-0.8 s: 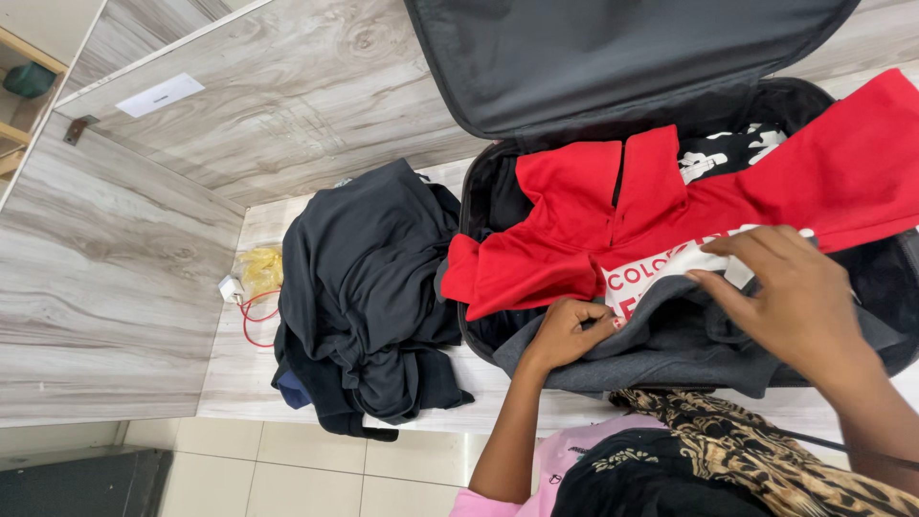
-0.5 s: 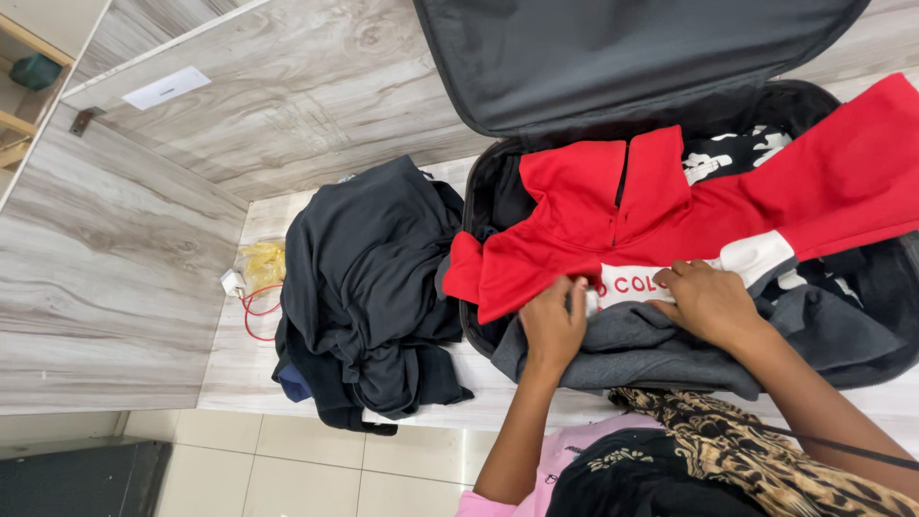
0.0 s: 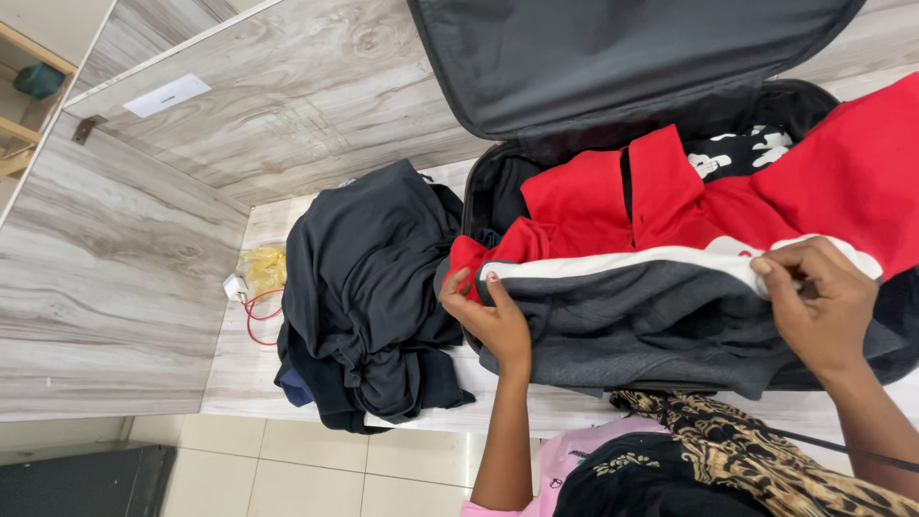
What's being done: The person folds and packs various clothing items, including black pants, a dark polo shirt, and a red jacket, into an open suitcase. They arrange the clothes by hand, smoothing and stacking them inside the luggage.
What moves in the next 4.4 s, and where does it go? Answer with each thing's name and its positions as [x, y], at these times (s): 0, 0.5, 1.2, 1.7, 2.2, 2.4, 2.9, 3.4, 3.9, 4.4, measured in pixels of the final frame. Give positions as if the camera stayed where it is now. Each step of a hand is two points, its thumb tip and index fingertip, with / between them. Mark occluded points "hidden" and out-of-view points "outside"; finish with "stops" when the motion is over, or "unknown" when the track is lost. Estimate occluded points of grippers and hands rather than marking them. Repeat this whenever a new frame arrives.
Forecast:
red, white and grey hoodie: [653, 258] [659, 281] [647, 280] [660, 281] [651, 263] [651, 262] [627, 273] [648, 260] [669, 249] [649, 266]
left hand: [494, 273]/[475, 269] [662, 341]/[644, 321] [651, 329]/[616, 292] [648, 262]/[630, 239] [532, 226]/[536, 213] [527, 227]/[542, 213] [577, 236]/[575, 213] [601, 240]/[573, 213] [573, 245]/[545, 233] [637, 275]/[639, 243]
right hand: [751, 261]/[757, 269] [683, 336]/[679, 319] [685, 233]/[676, 224] [704, 257]/[687, 233] [718, 239]/[734, 190] [753, 211]/[767, 203] [667, 309]/[661, 245] [701, 250]/[722, 195] [737, 223]/[782, 184] [649, 294]/[662, 215]

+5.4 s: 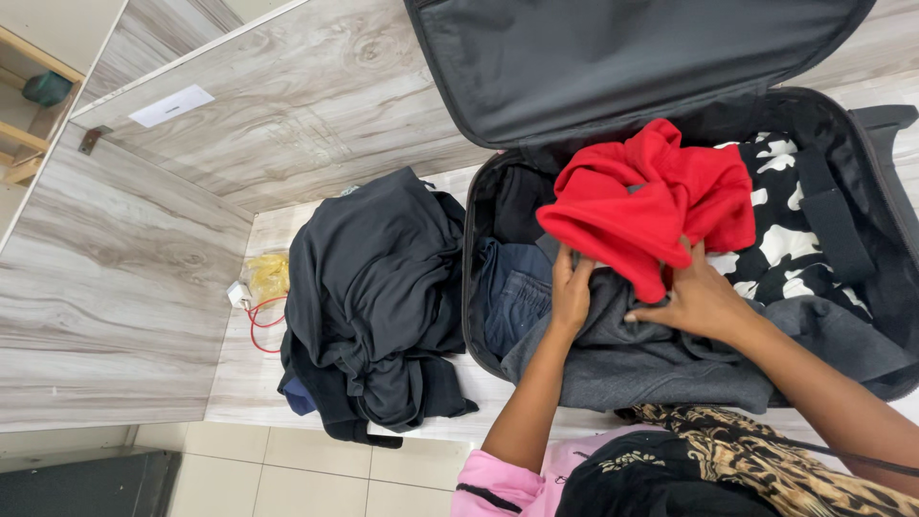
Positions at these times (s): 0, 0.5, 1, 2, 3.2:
red, white and grey hoodie: [653, 270] [675, 234] [653, 229] [269, 277] [378, 311]
left hand: [589, 252]/[586, 229] [680, 359]/[601, 270] [601, 319]/[601, 277] [233, 399]/[213, 379] [407, 345]/[347, 301]
right hand: [637, 319]/[654, 236] [709, 220]/[743, 204] [675, 222]/[706, 204] [298, 293]/[296, 263] [380, 308]/[361, 257]

